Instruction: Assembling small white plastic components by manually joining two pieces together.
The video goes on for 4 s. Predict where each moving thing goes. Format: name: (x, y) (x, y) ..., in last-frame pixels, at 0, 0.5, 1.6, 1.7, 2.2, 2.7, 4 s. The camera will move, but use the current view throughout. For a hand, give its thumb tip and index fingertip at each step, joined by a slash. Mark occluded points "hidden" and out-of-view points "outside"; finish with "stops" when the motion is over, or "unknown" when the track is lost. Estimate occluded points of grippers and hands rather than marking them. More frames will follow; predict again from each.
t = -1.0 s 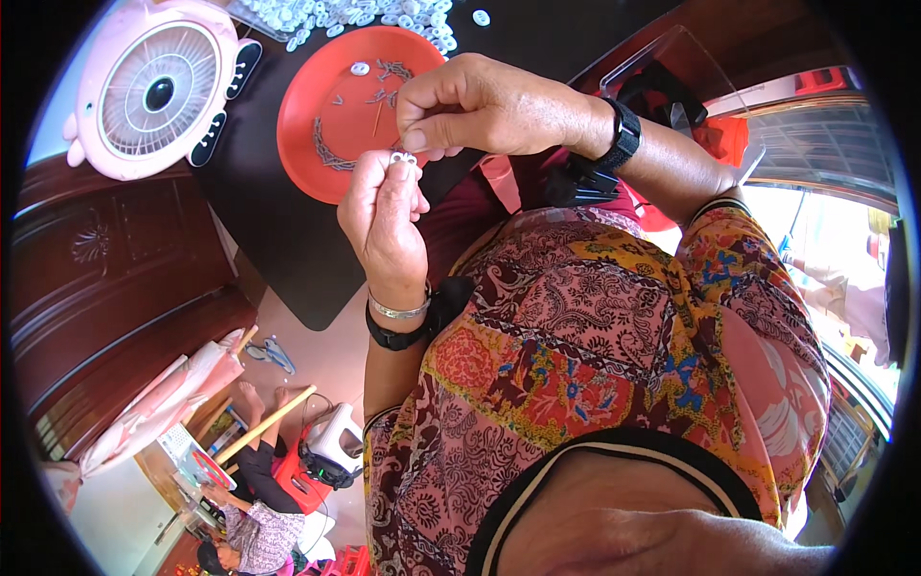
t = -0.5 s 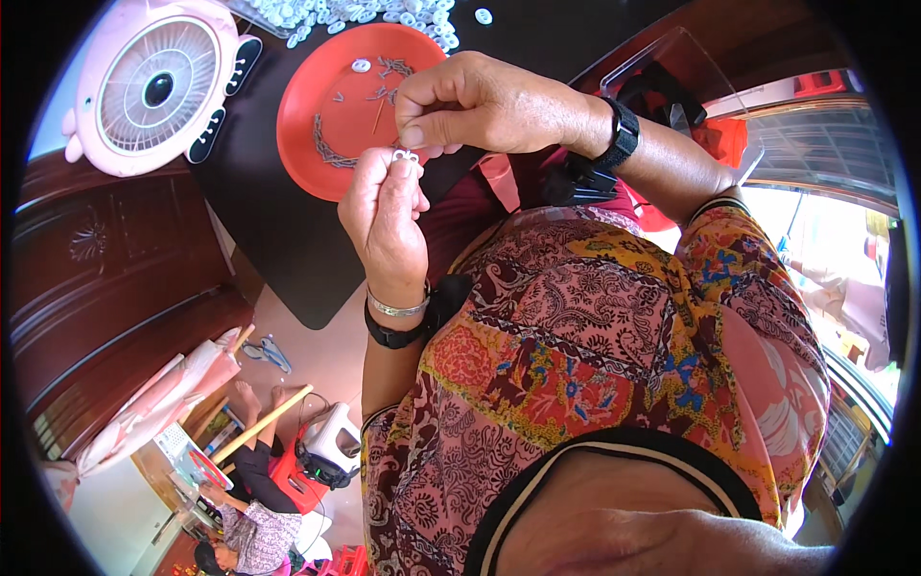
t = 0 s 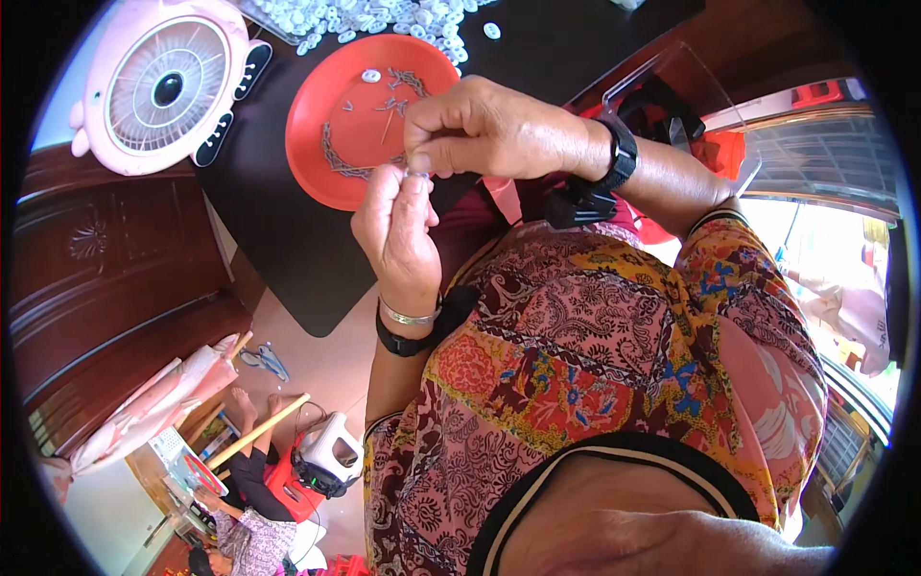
small white plastic piece with metal pin: (417, 173) (394, 185) (375, 182) (366, 175) (366, 161) (369, 166) (396, 170)
white oval plastic cap: (371, 75) (371, 75) (388, 99) (394, 110) (399, 144) (404, 162) (407, 148)
left hand: (411, 172)/(426, 196) (391, 188)/(409, 193) (369, 187)/(391, 190) (359, 180)/(381, 182) (357, 166)/(386, 168) (357, 171)/(387, 173) (389, 171)/(403, 194)
right hand: (418, 166)/(430, 164) (383, 67)/(390, 59) (394, 99)/(389, 96) (400, 106)/(388, 105) (405, 144)/(386, 137) (412, 169)/(394, 162) (405, 147)/(393, 146)

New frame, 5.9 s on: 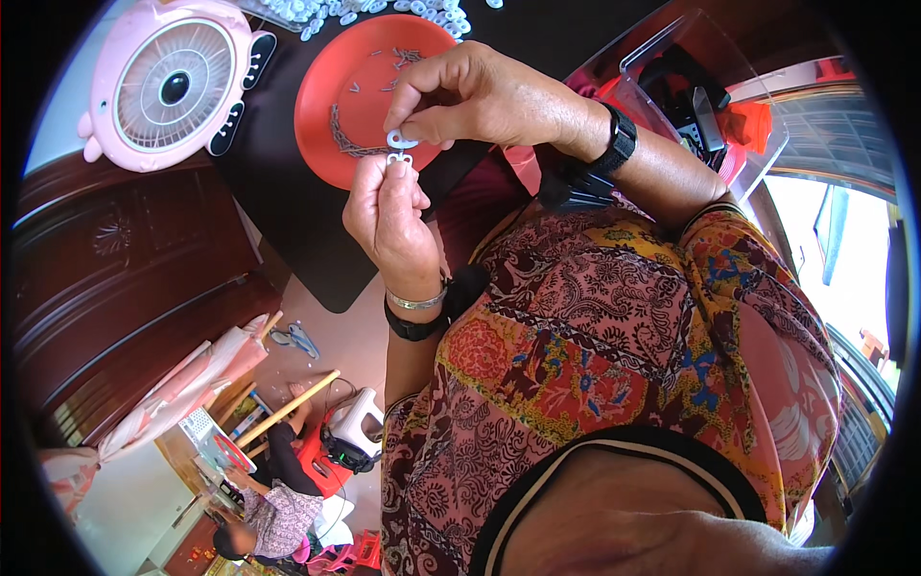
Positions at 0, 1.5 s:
left hand: (395, 159)/(409, 185) (384, 159)/(410, 158)
right hand: (403, 135)/(392, 135) (420, 168)/(392, 145)

